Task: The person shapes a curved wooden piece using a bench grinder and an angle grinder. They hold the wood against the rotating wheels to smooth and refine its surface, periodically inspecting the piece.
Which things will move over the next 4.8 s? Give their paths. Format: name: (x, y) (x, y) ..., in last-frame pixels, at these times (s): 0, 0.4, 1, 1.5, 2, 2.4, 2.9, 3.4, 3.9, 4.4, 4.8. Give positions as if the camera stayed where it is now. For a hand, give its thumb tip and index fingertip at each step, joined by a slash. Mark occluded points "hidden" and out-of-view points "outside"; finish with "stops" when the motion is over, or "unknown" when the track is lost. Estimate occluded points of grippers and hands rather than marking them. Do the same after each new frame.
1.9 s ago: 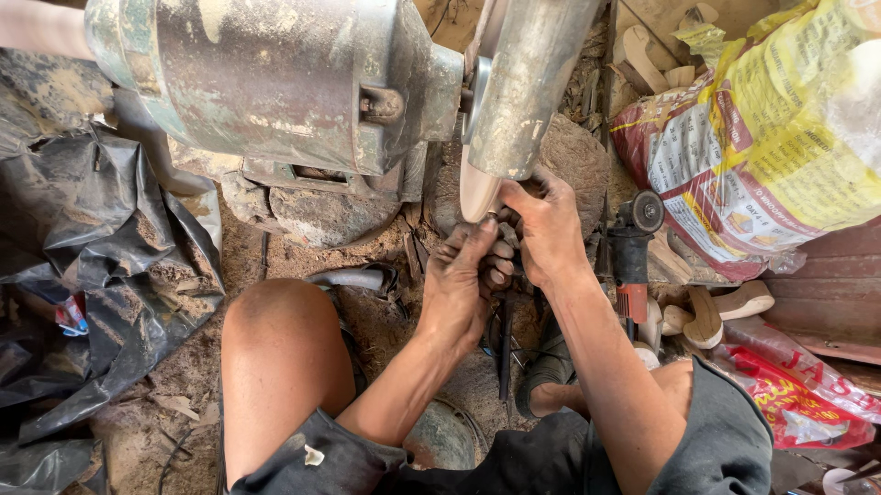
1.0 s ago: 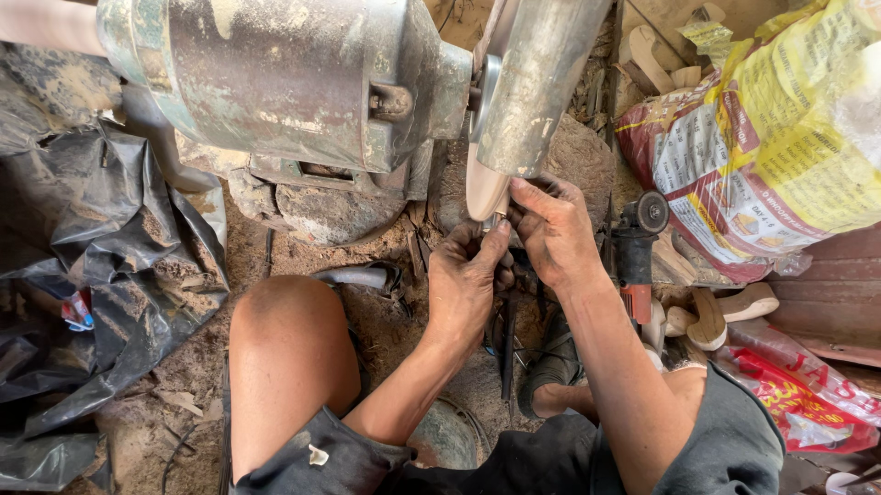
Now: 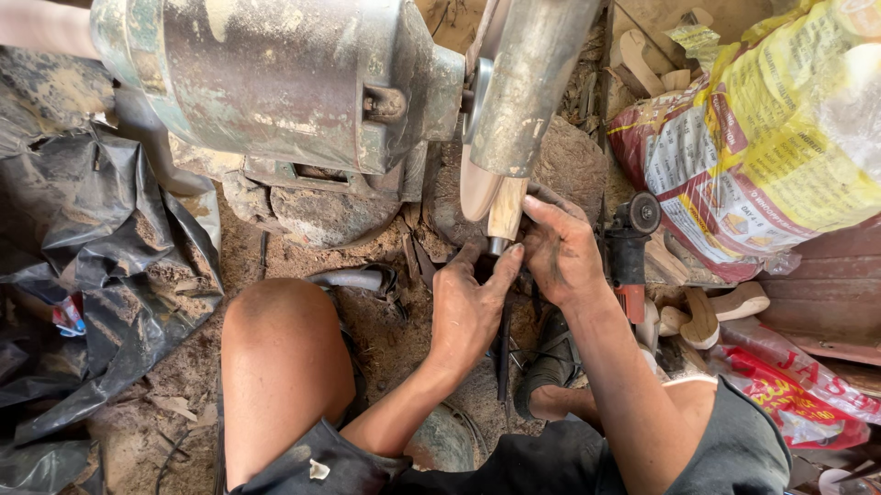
curved wooden handle with metal ferrule: (508, 203) (503, 212) (496, 226) (488, 227) (510, 215) (493, 224) (494, 224) (503, 231) (497, 227) (505, 212) (513, 206)
left hand: (512, 256)/(485, 254) (504, 268)/(477, 260) (499, 273)/(497, 276) (494, 256)/(498, 273) (511, 263)/(493, 256) (498, 256)/(500, 270) (502, 258)/(504, 270) (508, 296)/(497, 279) (499, 270)/(507, 278) (506, 236)/(507, 240) (517, 250)/(518, 253)
right hand: (535, 200)/(511, 183) (530, 199)/(513, 168) (517, 200)/(513, 154) (505, 193)/(507, 158) (537, 194)/(526, 153) (516, 192)/(512, 152) (511, 196)/(510, 159) (524, 229)/(523, 172) (510, 193)/(512, 148) (525, 156)/(520, 134) (541, 189)/(515, 184)

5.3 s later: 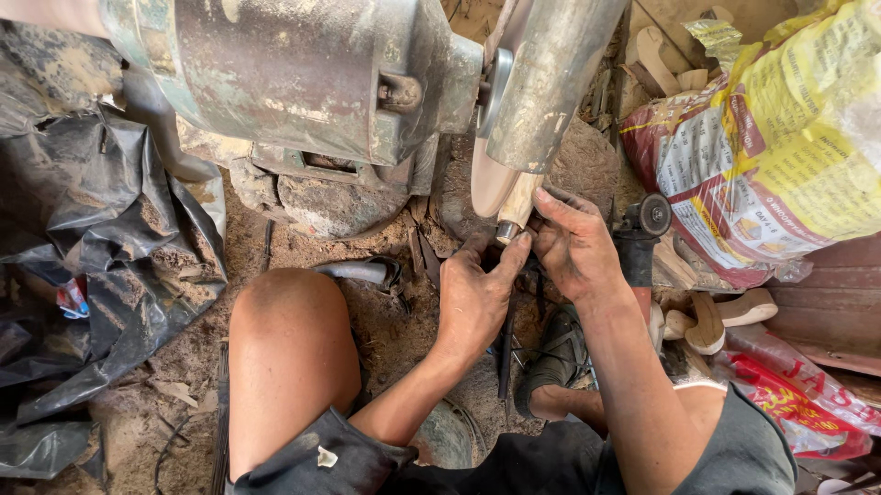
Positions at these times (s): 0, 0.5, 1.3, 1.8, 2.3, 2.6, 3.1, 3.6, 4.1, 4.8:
curved wooden handle with metal ferrule: (522, 195) (496, 222) (508, 211) (513, 196) (511, 197) (512, 195) (518, 190) (515, 191) (524, 186) (513, 195)
left hand: (524, 240)/(511, 237) (510, 225)/(515, 239) (503, 271)/(510, 281) (507, 236)/(509, 254) (507, 220)/(512, 231) (504, 225)/(507, 241) (505, 224)/(512, 234) (498, 227)/(504, 236) (505, 233)/(507, 246) (491, 243)/(495, 253)
right hand: (546, 191)/(523, 186) (530, 181)/(518, 167) (526, 224)/(505, 210) (529, 199)/(513, 175) (532, 186)/(517, 169) (528, 190)/(512, 174) (528, 187)/(523, 168) (519, 192)/(516, 171) (529, 192)/(514, 175) (510, 202)/(510, 181)

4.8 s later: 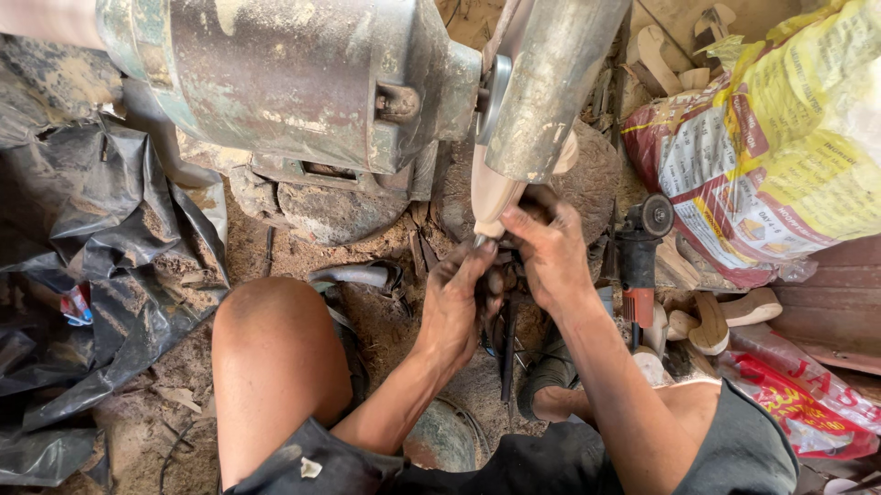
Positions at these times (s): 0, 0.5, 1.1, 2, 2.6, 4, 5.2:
curved wooden handle with metal ferrule: (509, 199) (521, 203) (543, 233) (528, 269) (513, 239) (513, 236) (502, 256)
left hand: (489, 249)/(493, 258) (505, 273)/(502, 250) (524, 292)/(484, 240) (518, 284)/(500, 241) (513, 260)/(498, 224) (536, 266)/(527, 247) (518, 280)/(511, 262)
right hand: (507, 207)/(506, 186) (526, 246)/(510, 219) (560, 257)/(581, 229) (545, 313)/(563, 259) (541, 265)/(531, 227) (530, 231)/(525, 207) (520, 221)/(519, 209)

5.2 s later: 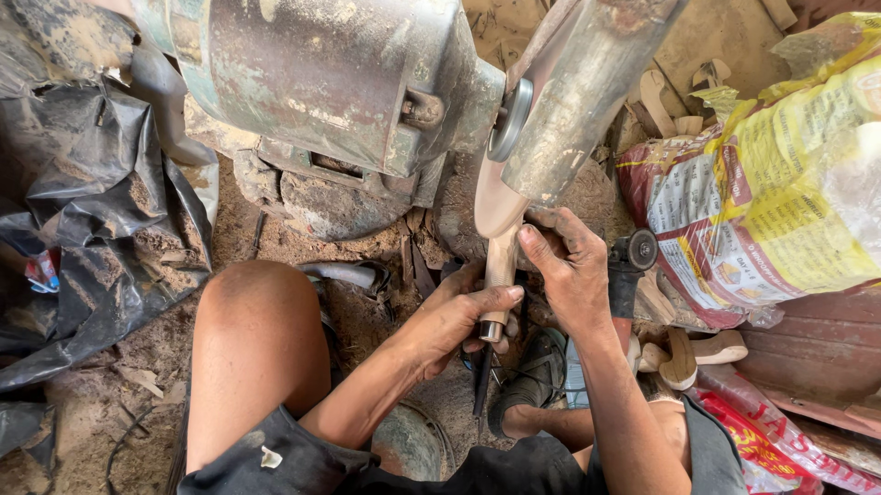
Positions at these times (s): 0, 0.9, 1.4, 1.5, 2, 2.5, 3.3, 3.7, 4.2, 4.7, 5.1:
curved wooden handle with metal ferrule: (501, 264) (504, 254) (512, 254) (513, 254) (508, 253) (506, 253) (513, 278) (511, 277) (513, 289) (509, 258) (497, 243)
left hand: (516, 289)/(508, 271) (520, 312)/(470, 262) (518, 302)/(474, 261) (520, 302)/(479, 264) (497, 292)/(474, 251) (477, 282)/(473, 248) (531, 337)/(505, 288) (527, 321)/(481, 273) (494, 287)/(516, 299) (475, 274)/(481, 240) (472, 259)/(464, 215)
right hand: (523, 231)/(522, 220) (556, 254)/(544, 222) (564, 256)/(556, 214) (563, 254)/(555, 212) (578, 248)/(557, 223) (571, 261)/(554, 239) (571, 245)/(541, 231) (569, 247)/(542, 231) (560, 262)/(538, 231) (557, 255)/(542, 229) (539, 250)/(529, 217)

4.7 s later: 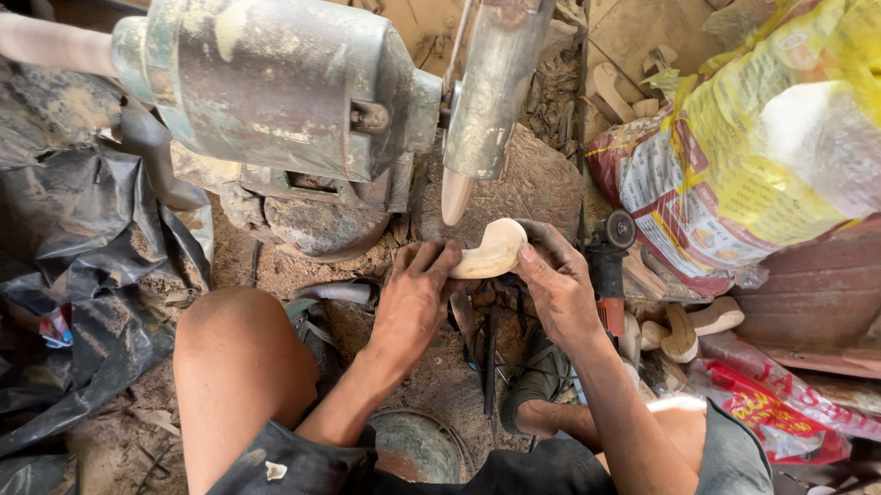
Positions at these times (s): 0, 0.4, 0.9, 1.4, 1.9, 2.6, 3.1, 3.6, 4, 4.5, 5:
curved wooden handle with metal ferrule: (486, 257) (472, 244) (468, 240) (468, 241) (469, 240) (475, 241) (482, 244) (486, 254) (500, 255) (510, 267) (484, 268)
left hand: (458, 277)/(459, 244) (453, 263)/(439, 223) (449, 260)/(440, 222) (456, 263)/(444, 222) (462, 262)/(449, 227) (481, 273)/(464, 238) (504, 281)/(501, 274) (497, 256)/(511, 273) (504, 306)/(475, 269) (497, 301)/(483, 274) (450, 269)/(440, 255)
right hand: (528, 247)/(513, 226) (511, 245)/(499, 216) (497, 243)/(492, 211) (496, 239)/(491, 210) (495, 239)/(489, 209) (501, 233)/(490, 213) (499, 225)/(491, 208) (495, 215)/(490, 206) (523, 254)/(518, 222) (543, 270)/(535, 230) (524, 282)/(521, 245)

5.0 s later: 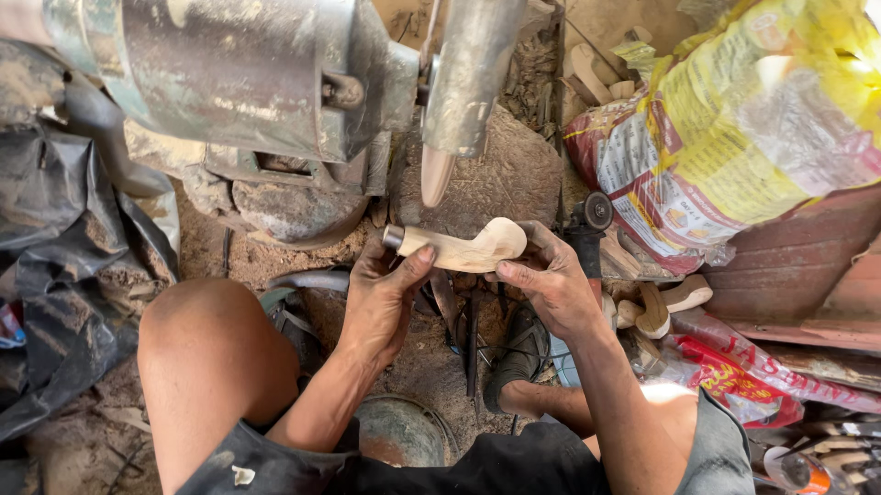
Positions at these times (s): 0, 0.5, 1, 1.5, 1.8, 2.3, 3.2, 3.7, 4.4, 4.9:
curved wooden handle with metal ferrule: (461, 252) (424, 261) (409, 262) (416, 256) (419, 246) (423, 238) (423, 232) (429, 226) (426, 229) (444, 249)
left hand: (426, 253)/(416, 239) (385, 230)/(398, 220) (377, 225)/(390, 214) (386, 230)/(382, 211) (396, 232)/(381, 209) (392, 231)/(390, 224) (389, 228)/(392, 225) (389, 215)/(405, 218) (389, 218)/(413, 224) (451, 286)/(419, 257)
right hand: (502, 265)/(499, 228) (465, 297)/(446, 284) (444, 319)/(427, 297) (460, 289)/(439, 273) (465, 262)/(444, 251) (480, 236)/(460, 221) (477, 227)/(464, 206) (476, 224)/(471, 191) (458, 228)/(463, 195) (475, 237)/(467, 206)

